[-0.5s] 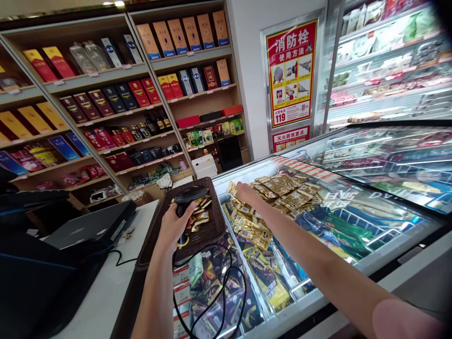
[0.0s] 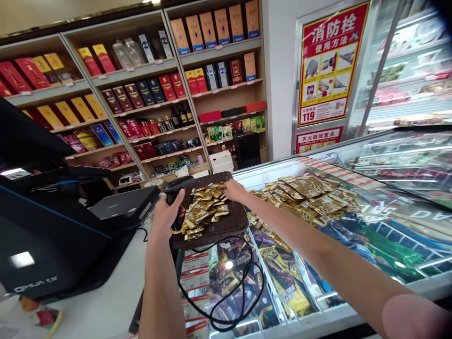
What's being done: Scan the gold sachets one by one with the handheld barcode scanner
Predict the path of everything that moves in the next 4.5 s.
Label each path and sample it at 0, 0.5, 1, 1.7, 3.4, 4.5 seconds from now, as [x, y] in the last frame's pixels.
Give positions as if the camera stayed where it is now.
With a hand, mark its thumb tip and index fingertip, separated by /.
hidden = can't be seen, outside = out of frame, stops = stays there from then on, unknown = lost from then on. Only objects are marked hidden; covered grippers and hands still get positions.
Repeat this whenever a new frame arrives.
black handheld barcode scanner: [177, 188] [174, 189] [206, 193] [225, 184] [217, 184] [170, 190]
gold sachet: hidden [202, 208] [237, 196] [263, 179] [312, 178] hidden
left hand: [187, 190]/[182, 199] [182, 192]/[178, 202] [217, 193]/[210, 200] [235, 192]/[225, 199] [226, 190]/[217, 198] [180, 192]/[177, 200]
right hand: [229, 194]/[226, 191] [205, 211]/[208, 206] [239, 196]/[241, 199] [266, 181]/[265, 180] [284, 179]/[287, 176] unknown

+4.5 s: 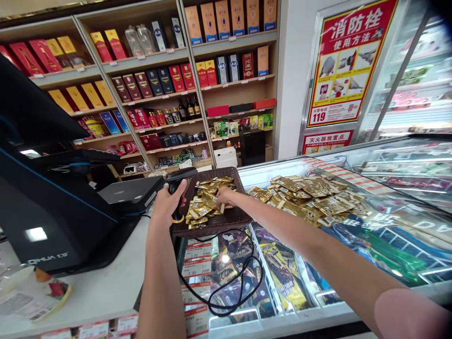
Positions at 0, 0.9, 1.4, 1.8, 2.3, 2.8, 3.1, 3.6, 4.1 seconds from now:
black handheld barcode scanner: [179, 178] [227, 178] [232, 181] [236, 182] [241, 182] [239, 183] [206, 180] [176, 182] [172, 179]
gold sachet: hidden [274, 180] [275, 183] [273, 183] [274, 183] [280, 184] [292, 190] hidden hidden
left hand: [189, 181]/[185, 189] [234, 188]/[223, 196] [239, 191]/[229, 196] [244, 193]/[233, 195] [251, 193]/[238, 194] [246, 193]/[234, 196] [215, 187]/[203, 194] [185, 186]/[178, 196] [182, 185]/[175, 195]

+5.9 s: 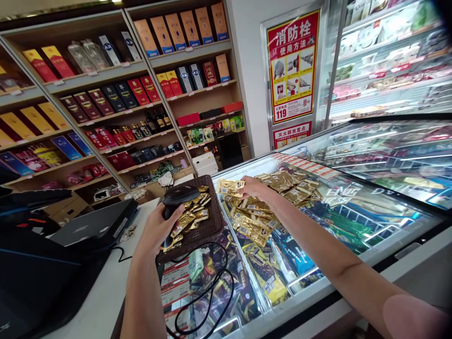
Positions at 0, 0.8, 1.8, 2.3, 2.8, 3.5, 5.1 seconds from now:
black handheld barcode scanner: [179, 197] [195, 197] [152, 212] [145, 212] [174, 192] [203, 194] [136, 207]
gold sachet: hidden hidden hidden [178, 223] [226, 190] [236, 183] hidden
left hand: [187, 206]/[178, 216] [203, 205]/[195, 211] [163, 215]/[155, 228] [156, 214]/[148, 229] [184, 200]/[178, 211] [210, 201]/[204, 209] [149, 210]/[144, 221]
right hand: [237, 192]/[237, 184] [233, 194]/[234, 184] [230, 193]/[229, 193] [188, 230]/[185, 224] [228, 185]/[233, 190] [240, 177]/[243, 183] [213, 197]/[215, 197]

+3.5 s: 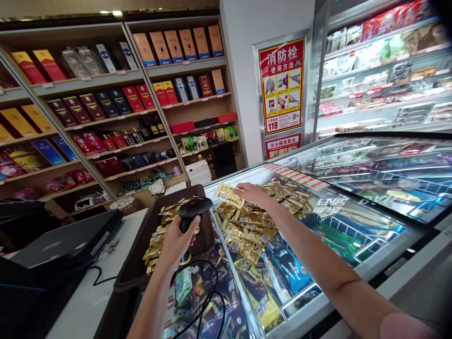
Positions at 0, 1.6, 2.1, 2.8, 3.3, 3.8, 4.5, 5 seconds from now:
black handheld barcode scanner: [194, 208] [120, 223] [122, 224] [155, 211] [172, 210] [182, 210] stops
gold sachet: hidden hidden hidden [186, 232] [219, 207] [223, 204] [223, 201] [230, 200]
left hand: [201, 217]/[194, 225] [133, 227]/[127, 238] [133, 228]/[128, 240] [166, 217]/[157, 227] [181, 218]/[172, 228] [191, 220]/[183, 225] [192, 221]/[185, 225] [189, 221]/[181, 225]
right hand: [233, 190]/[237, 196] [205, 210]/[207, 210] unknown

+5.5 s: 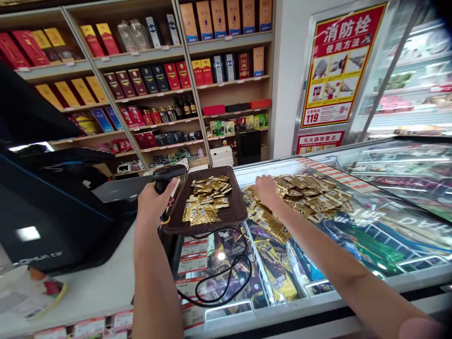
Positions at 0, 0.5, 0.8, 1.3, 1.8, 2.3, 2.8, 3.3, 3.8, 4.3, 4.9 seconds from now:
black handheld barcode scanner: [167, 174] [167, 175] [179, 172] [222, 174] [229, 178] [225, 173] [203, 173] [184, 174] [193, 170] [223, 177] [230, 180]
gold sachet: hidden [197, 214] [213, 199] [260, 177] [261, 175] [283, 170] hidden hidden hidden hidden hidden
gold sachet: hidden hidden hidden hidden hidden hidden hidden [195, 211] [212, 201] [270, 177] [269, 178]
left hand: [179, 180]/[170, 190] [178, 181]/[171, 191] [189, 179]/[180, 188] [232, 182]/[219, 188] [239, 186]/[227, 190] [235, 183]/[222, 188] [212, 180]/[201, 188] [193, 180]/[186, 190] [203, 178]/[194, 187] [230, 187]/[218, 192] [239, 190]/[226, 192]
right hand: [253, 186]/[255, 185] [198, 226]/[203, 212] [214, 199]/[218, 195] [263, 173]/[266, 175] [265, 172]/[268, 173] [285, 168]/[289, 167] [292, 174]/[296, 172] [190, 223]/[196, 202] [213, 200]/[217, 188] [272, 170]/[270, 173] [272, 171]/[269, 173]

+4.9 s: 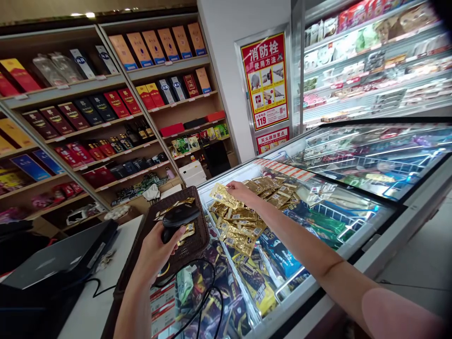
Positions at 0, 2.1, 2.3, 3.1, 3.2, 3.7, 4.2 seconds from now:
black handheld barcode scanner: [179, 218] [112, 239] [120, 234] [167, 219] [170, 219] [177, 217] [147, 226]
gold sachet: hidden [153, 264] [159, 260] [214, 200] [213, 201] [217, 197] [234, 200]
left hand: [187, 228]/[179, 231] [122, 243]/[119, 253] [130, 240]/[127, 250] [172, 231]/[167, 239] [175, 230]/[170, 237] [185, 227]/[179, 232] [156, 234]/[148, 243]
right hand: [226, 189]/[226, 191] [168, 271]/[160, 273] [176, 262]/[166, 255] [222, 196]/[221, 199] [223, 196]/[221, 199] [227, 193]/[225, 196] [240, 203]/[241, 201]

